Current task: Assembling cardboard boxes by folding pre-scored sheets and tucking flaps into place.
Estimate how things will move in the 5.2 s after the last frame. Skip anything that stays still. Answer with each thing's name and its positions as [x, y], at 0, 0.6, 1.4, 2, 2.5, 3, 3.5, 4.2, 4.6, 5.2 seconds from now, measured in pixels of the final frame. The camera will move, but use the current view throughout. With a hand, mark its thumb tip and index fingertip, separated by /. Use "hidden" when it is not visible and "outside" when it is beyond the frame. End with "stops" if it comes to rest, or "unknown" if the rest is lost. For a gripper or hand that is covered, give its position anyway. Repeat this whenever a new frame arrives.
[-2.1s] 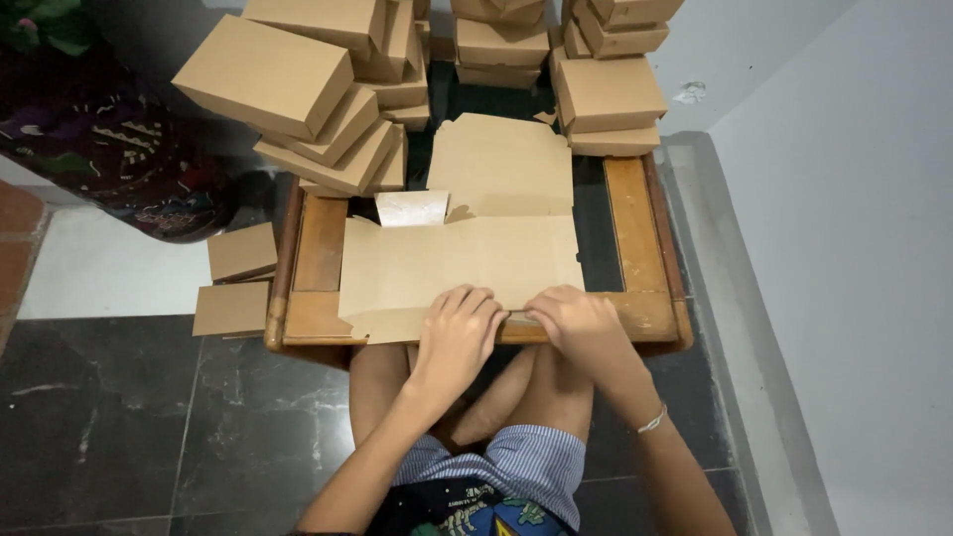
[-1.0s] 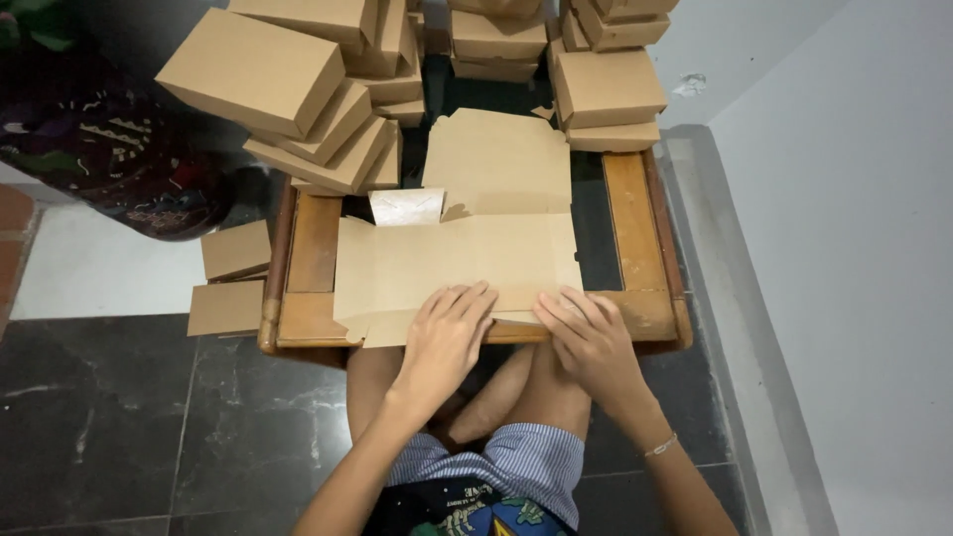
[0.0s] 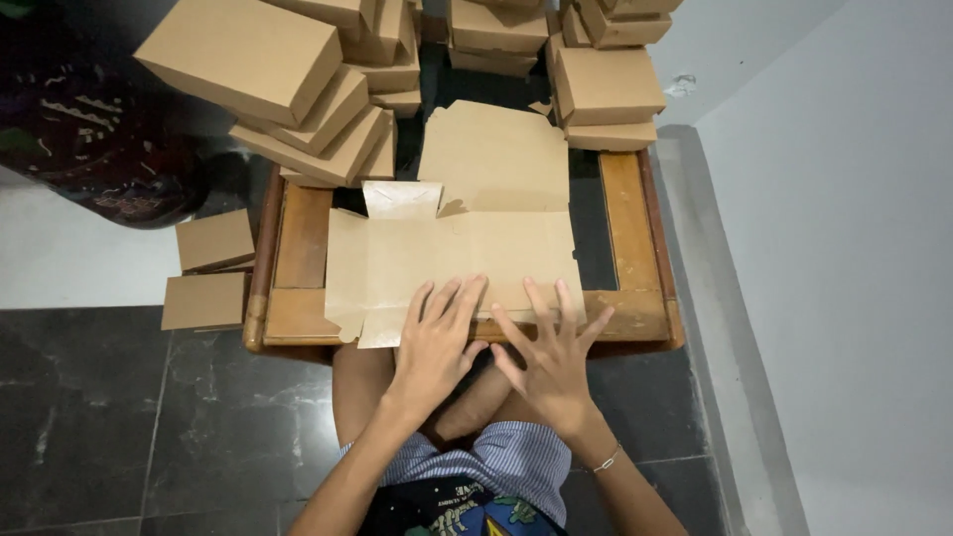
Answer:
pre-scored cardboard box blank: [450, 261] [456, 262] [457, 261] [450, 263] [449, 262] [454, 261] [462, 262] [437, 214] stops
left hand: [484, 348]/[484, 276] [485, 351]/[498, 296] [485, 348]/[493, 290] [483, 350]/[490, 294] [481, 350]/[488, 295] [472, 357]/[429, 276] [358, 306]/[309, 242] [455, 262]/[449, 234] [528, 302]/[533, 265] [532, 315]/[526, 290]
right hand: [498, 344]/[492, 308] [534, 343]/[521, 309] [489, 355]/[488, 309] [553, 360]/[531, 314] [519, 362]/[508, 315] [529, 349]/[533, 303] [569, 337]/[564, 315] [535, 308]/[534, 289] [544, 301]/[545, 290] [544, 279]/[549, 281]

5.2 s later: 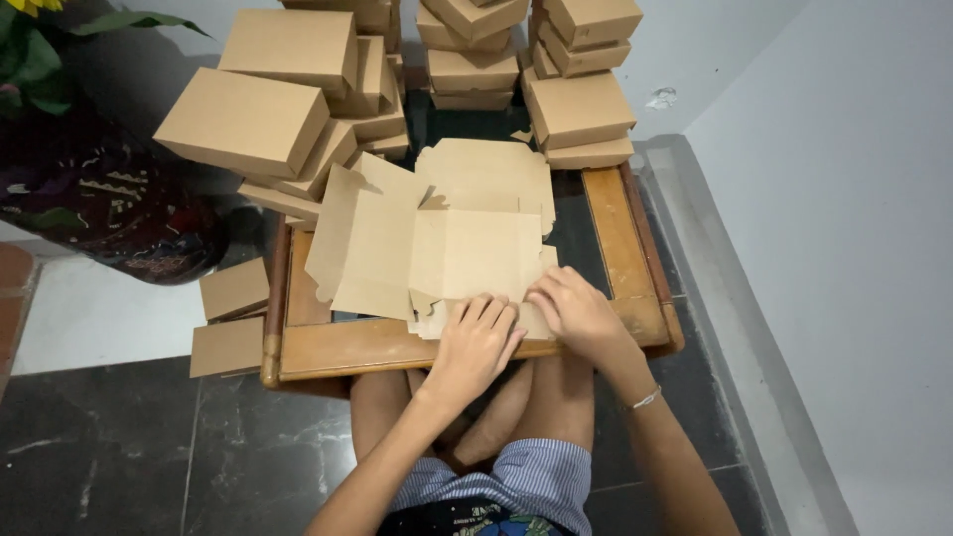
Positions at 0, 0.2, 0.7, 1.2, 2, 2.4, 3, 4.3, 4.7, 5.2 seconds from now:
pre-scored cardboard box blank: [430, 252] [430, 253] [427, 254] [427, 253] [429, 252] [428, 250] [428, 253] [455, 252] [476, 215] [486, 167]
left hand: [523, 334]/[516, 310] [529, 345]/[520, 306] [526, 356]/[516, 305] [529, 352]/[515, 309] [528, 352]/[513, 312] [530, 352]/[514, 312] [528, 356]/[514, 316] [357, 264]/[353, 228] [393, 277]/[375, 229] [457, 284]/[424, 241]
right hand: [531, 299]/[537, 300] [526, 300]/[545, 296] [531, 305]/[552, 270] [538, 303]/[558, 272] [535, 302]/[561, 272] [516, 302]/[553, 266] [535, 303]/[560, 273] [598, 279]/[583, 288] [633, 283]/[615, 276] [611, 275]/[598, 280]

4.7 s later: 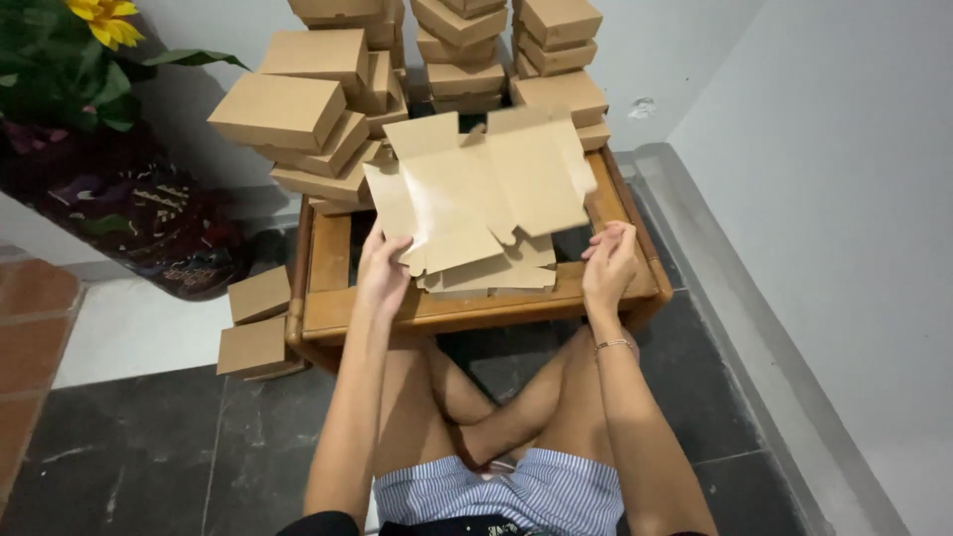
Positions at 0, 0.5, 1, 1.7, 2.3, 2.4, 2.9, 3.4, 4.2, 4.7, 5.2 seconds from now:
pre-scored cardboard box blank: [479, 186] [486, 146] [459, 121] [435, 124] [461, 108] [456, 102] [499, 90] [465, 165] [471, 184] stops
left hand: [410, 240]/[394, 203] [466, 250]/[436, 216] [446, 239]/[430, 219] [450, 231]/[435, 212] [542, 212]/[476, 158] [504, 192]/[442, 137] [537, 71]/[535, 63] [522, 192]/[526, 189] [522, 193]/[528, 205] [525, 189]/[532, 196] [523, 190]/[532, 197]
right hand: [618, 229]/[604, 228] [597, 220]/[589, 231] [424, 385]/[435, 361] [456, 420]/[447, 423] [478, 159]/[481, 157] [508, 132]/[505, 130] [573, 95]/[571, 94] [545, 207]/[541, 207] [542, 203]/[547, 208] [555, 204]/[548, 209] [542, 198]/[547, 209]

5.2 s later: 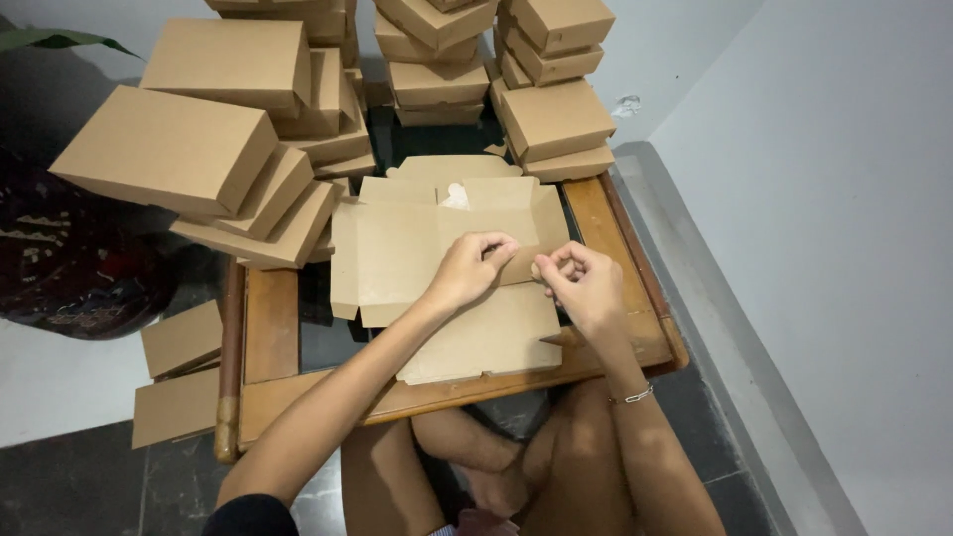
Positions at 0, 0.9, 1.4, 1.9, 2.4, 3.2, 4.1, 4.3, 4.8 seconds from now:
pre-scored cardboard box blank: [444, 241] [474, 259] [467, 259] [469, 258] [493, 237] [512, 231] [499, 236] stops
stack of folded cardboard boxes: [213, 182] [213, 182] [219, 193] [252, 190] stops
left hand: [513, 249]/[523, 254] [129, 229]/outside [161, 233]/[105, 203] [296, 261]/[165, 203] [564, 258]/[559, 224] [574, 236]/[582, 238] [566, 228]/[576, 235] stops
right hand: [537, 259]/[544, 272] [573, 279]/[575, 292] [560, 282]/[564, 294] [567, 280]/[568, 293] [604, 232]/[608, 242] [592, 233]/[603, 216] [586, 238]/[587, 239] [582, 238]/[585, 236] [583, 230]/[584, 234]

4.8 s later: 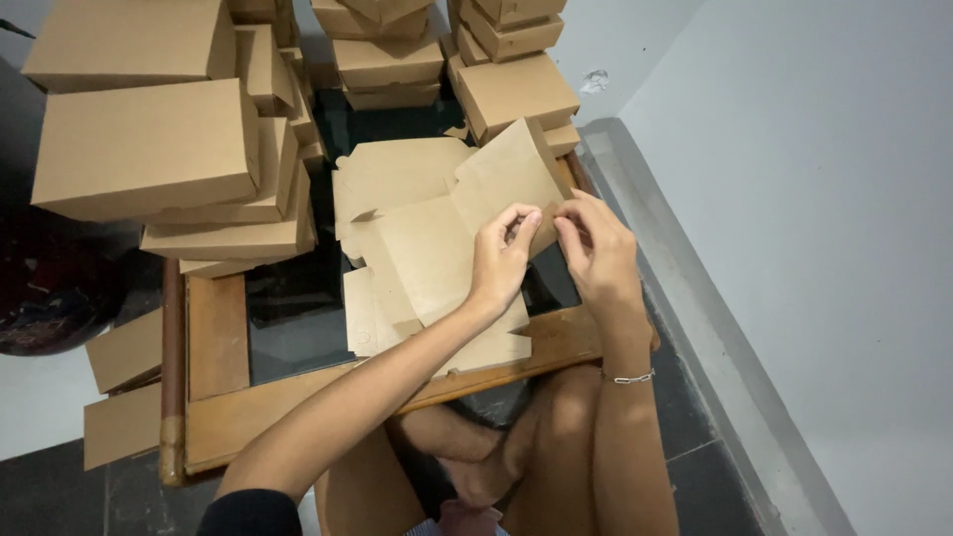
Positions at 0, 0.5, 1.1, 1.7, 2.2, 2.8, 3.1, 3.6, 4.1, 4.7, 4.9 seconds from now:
left hand: [537, 215]/[551, 219] [540, 218]/[552, 222] [540, 220]/[552, 224] [537, 218]/[549, 217] [550, 224]/[561, 213] [559, 236]/[572, 229] [558, 241]/[570, 234] [553, 238]/[566, 235] [543, 227]/[552, 222] [551, 241]/[548, 261] [551, 243]/[553, 261]
right hand: [558, 216]/[559, 219] [557, 219]/[562, 226] [556, 221]/[561, 227] [565, 223]/[570, 183] [567, 224]/[577, 185] [568, 224]/[570, 206] [560, 226]/[562, 213] [557, 227]/[559, 221] [572, 225]/[573, 213] [554, 231]/[553, 224] [546, 234]/[546, 225]

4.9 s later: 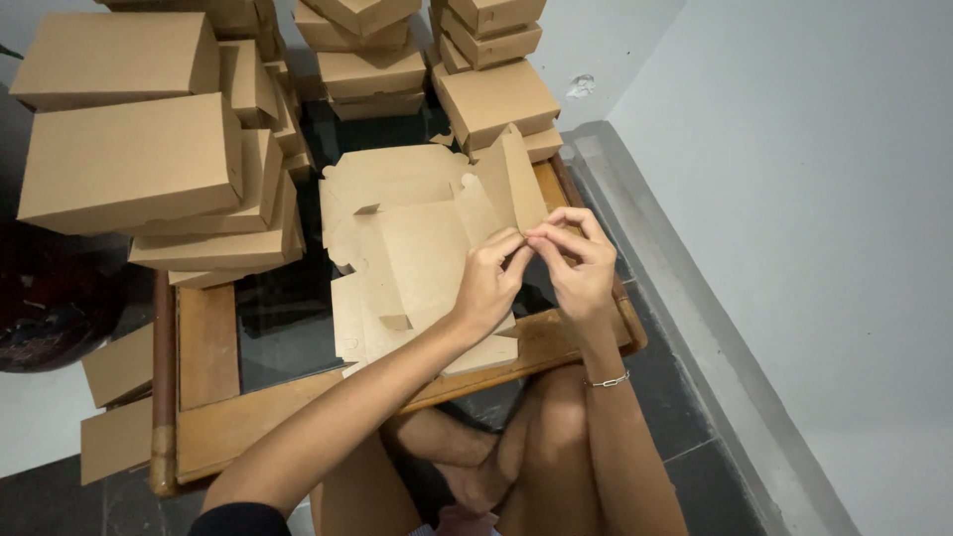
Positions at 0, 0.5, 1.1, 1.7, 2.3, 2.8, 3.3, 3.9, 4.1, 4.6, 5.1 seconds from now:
pre-scored cardboard box blank: [462, 231] [463, 230] [466, 230] [507, 224] [547, 183] [515, 180] [512, 173] [475, 149] [481, 167] [468, 177] [469, 176]
left hand: [536, 244]/[538, 262] [539, 246]/[536, 267] [536, 246]/[540, 261] [580, 288]/[576, 296] [596, 308]/[586, 264] [543, 264]/[560, 191] [540, 195]/[541, 176] [483, 228]/[486, 207] [484, 238]/[486, 214] [485, 253]/[485, 237] [506, 252]/[506, 232]
right hand: [531, 236]/[530, 227] [536, 235]/[538, 226] [521, 238]/[522, 224] [629, 238]/[613, 198] [653, 237]/[685, 205] [589, 242]/[621, 205] [539, 247]/[568, 208] [508, 260]/[510, 242] [503, 267]/[507, 257] [514, 263]/[522, 263] [529, 243]/[533, 249]

